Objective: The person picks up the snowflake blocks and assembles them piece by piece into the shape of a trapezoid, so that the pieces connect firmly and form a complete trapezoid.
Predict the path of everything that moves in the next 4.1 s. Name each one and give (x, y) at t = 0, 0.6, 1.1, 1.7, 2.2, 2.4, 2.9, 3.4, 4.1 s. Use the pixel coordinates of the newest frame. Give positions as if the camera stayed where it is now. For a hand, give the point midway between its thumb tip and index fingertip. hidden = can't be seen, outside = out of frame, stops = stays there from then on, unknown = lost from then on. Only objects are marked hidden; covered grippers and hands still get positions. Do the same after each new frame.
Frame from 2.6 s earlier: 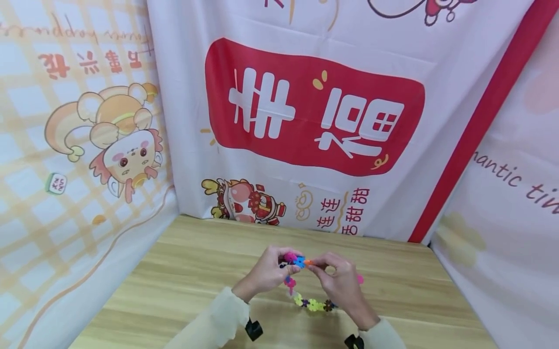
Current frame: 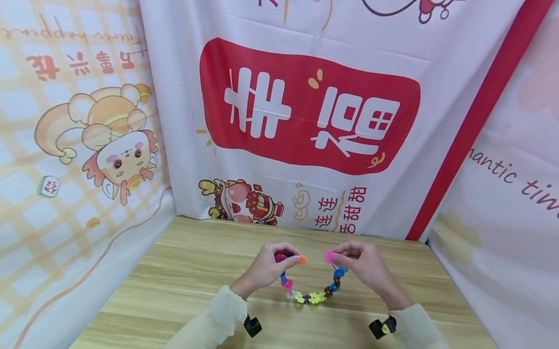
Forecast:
pink snowflake block: (329, 257) (313, 261) (313, 261) (310, 257) (306, 256) (304, 257) stops
blue snowflake block: (343, 269) (343, 269) (343, 269) (343, 269) (343, 269) (343, 269) (341, 270) (338, 255) (318, 260)
right hand: (327, 255) (311, 257) (311, 258) (309, 252) (338, 252) (341, 261) (339, 268) (335, 253) (316, 258)

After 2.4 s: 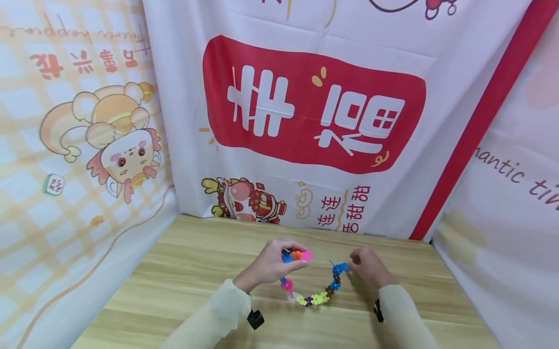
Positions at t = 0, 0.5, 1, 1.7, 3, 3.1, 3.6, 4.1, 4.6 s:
multicolored snowflake block chain: (307, 301) (307, 302) (309, 304) (308, 305) (310, 321) (309, 321) (309, 319) (309, 306) (311, 305)
pink snowflake block: (307, 256) (307, 258) (308, 260) (308, 260) (300, 270) stops
blue snowflake block: (345, 267) (344, 269) (341, 255) (321, 259) (308, 268) stops
left hand: (304, 258) (304, 259) (306, 262) (305, 262) (300, 272) stops
right hand: (344, 261) (342, 267) (338, 253) (319, 257) (311, 258) (319, 255) (323, 272) (319, 269) (316, 269)

